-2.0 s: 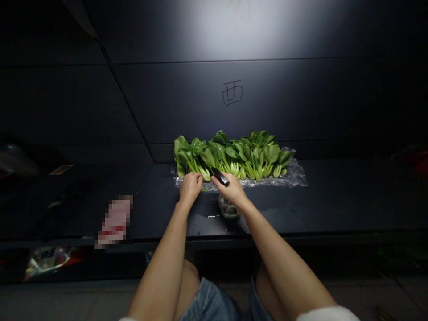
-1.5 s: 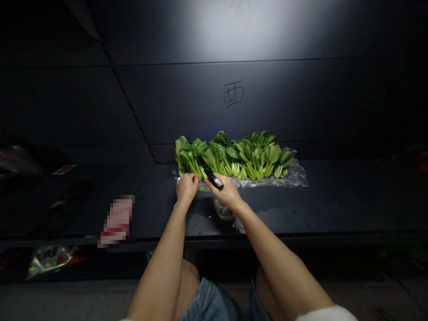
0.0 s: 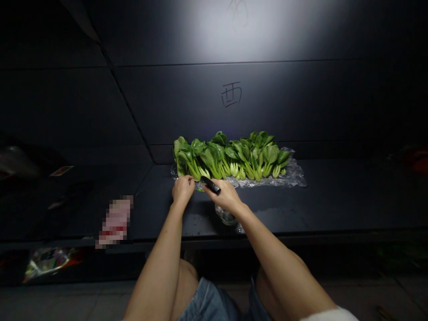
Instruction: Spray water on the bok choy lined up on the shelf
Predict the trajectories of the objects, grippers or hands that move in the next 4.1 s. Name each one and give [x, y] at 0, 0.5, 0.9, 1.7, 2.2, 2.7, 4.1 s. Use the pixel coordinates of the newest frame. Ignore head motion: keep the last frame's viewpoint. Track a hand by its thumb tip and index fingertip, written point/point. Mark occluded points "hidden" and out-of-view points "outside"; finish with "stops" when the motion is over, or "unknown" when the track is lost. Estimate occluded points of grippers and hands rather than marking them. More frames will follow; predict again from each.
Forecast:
clear spray bottle with black nozzle: [222, 203] [231, 202] [239, 200] [249, 199] [252, 198] [257, 198] [271, 193]
left hand: [192, 179]/[193, 179] [194, 178]/[196, 178] [200, 177]/[201, 179] [205, 177]/[206, 178] stops
right hand: [204, 187]/[207, 191] [214, 183]/[216, 187] [222, 180]/[224, 183] [233, 179]/[235, 183] [238, 177]/[239, 182] [245, 176]/[245, 179] [261, 170]/[261, 174]

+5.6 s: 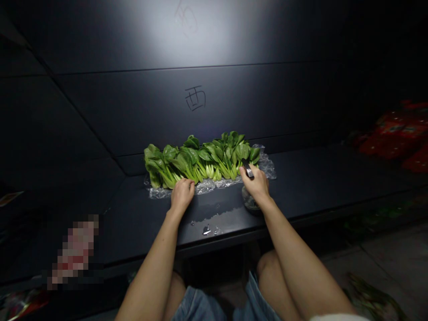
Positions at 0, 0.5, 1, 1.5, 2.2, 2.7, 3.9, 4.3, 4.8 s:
clear spray bottle with black nozzle: [251, 191] [258, 191] [259, 191] [254, 192] [252, 193] [248, 196] [231, 198] [220, 200] [211, 201]
left hand: [193, 183]/[194, 183] [193, 183]/[195, 184] [192, 183]/[194, 184] [192, 183]/[194, 184] [192, 183]/[194, 184] [192, 183]/[194, 184] [189, 183]/[192, 184] [185, 184]/[188, 184] [182, 184]/[185, 184]
right hand: [242, 168]/[242, 172] [248, 170]/[249, 171] [249, 169]/[249, 173] [243, 170]/[242, 177] [240, 173]/[241, 177] [235, 175]/[236, 179] [216, 176]/[219, 181] [203, 181]/[206, 184] [193, 182]/[197, 185]

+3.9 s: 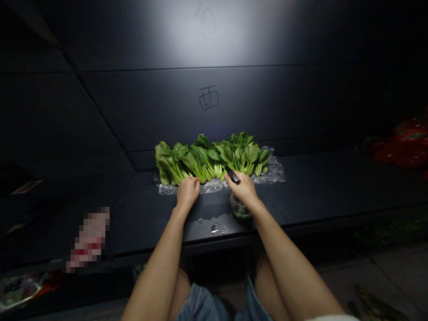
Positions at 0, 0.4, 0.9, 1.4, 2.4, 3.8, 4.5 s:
clear spray bottle with black nozzle: [239, 198] [228, 200] [219, 200] [216, 202] [203, 204] [218, 201] [227, 199]
left hand: [198, 181]/[200, 182] [194, 182]/[196, 182] [190, 182]/[193, 182] [189, 181]/[192, 182] [169, 186]/[171, 185] [177, 182]/[180, 182] [183, 182]/[185, 181]
right hand: [226, 175]/[227, 181] [212, 179]/[214, 183] [203, 180]/[206, 184] [199, 183]/[203, 186] [182, 190]/[185, 190] [201, 181]/[203, 185] [212, 179]/[213, 182]

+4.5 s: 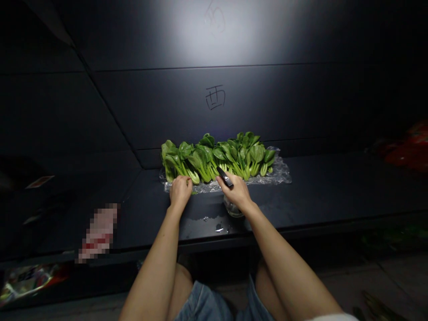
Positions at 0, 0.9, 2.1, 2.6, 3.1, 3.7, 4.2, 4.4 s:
clear spray bottle with black nozzle: [232, 198] [245, 198] [257, 198] [261, 199] [269, 200] [275, 197] [267, 191] [263, 190]
left hand: [189, 180]/[191, 179] [198, 179]/[199, 178] stops
right hand: [217, 178]/[218, 181] [232, 175]/[232, 181] [242, 176]/[243, 182] [247, 177]/[248, 181] [255, 177]/[258, 181] [264, 174]/[265, 179] [258, 167]/[256, 173] [254, 166]/[254, 173]

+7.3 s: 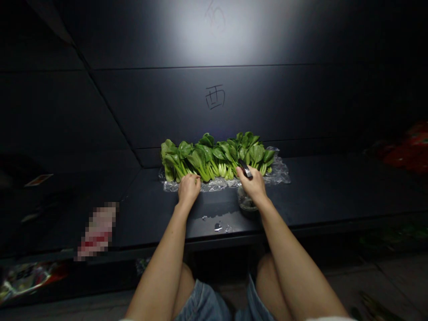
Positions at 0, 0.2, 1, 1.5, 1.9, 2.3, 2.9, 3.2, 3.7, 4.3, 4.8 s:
clear spray bottle with black nozzle: [248, 192] [248, 193] [251, 197] [246, 199] [239, 197] [237, 195] [231, 192] [234, 196] [234, 200] [231, 201] [228, 201]
right hand: [237, 168]/[238, 177] [237, 169]/[238, 176] [238, 175]/[239, 182] [231, 178]/[233, 184] [226, 176]/[227, 182] [224, 174]/[226, 178] [217, 172]/[219, 176] [219, 175]/[221, 179] [217, 182]/[220, 185] [213, 185]/[216, 188] [210, 185]/[213, 188]

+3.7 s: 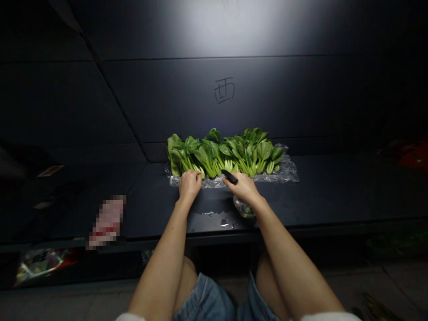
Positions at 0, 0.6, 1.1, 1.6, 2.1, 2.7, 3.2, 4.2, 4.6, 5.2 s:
clear spray bottle with black nozzle: [241, 197] [237, 198] [235, 198] [230, 199] [228, 197] [224, 193] [222, 190] [216, 184] [214, 187] [214, 190]
left hand: [199, 175]/[201, 174] [197, 175]/[200, 174] [197, 175]/[198, 174] [195, 175]/[198, 174] [195, 174]/[197, 173] [193, 174]/[196, 173] [193, 174]/[195, 173] [191, 175]/[194, 175] stops
right hand: [223, 178]/[227, 182] [219, 181]/[223, 185] [216, 181]/[219, 184] [211, 182]/[214, 184] [210, 181]/[214, 183] [208, 176]/[210, 177] [206, 173]/[209, 175] [202, 167]/[204, 170] [199, 170]/[201, 173] [198, 175]/[200, 177]

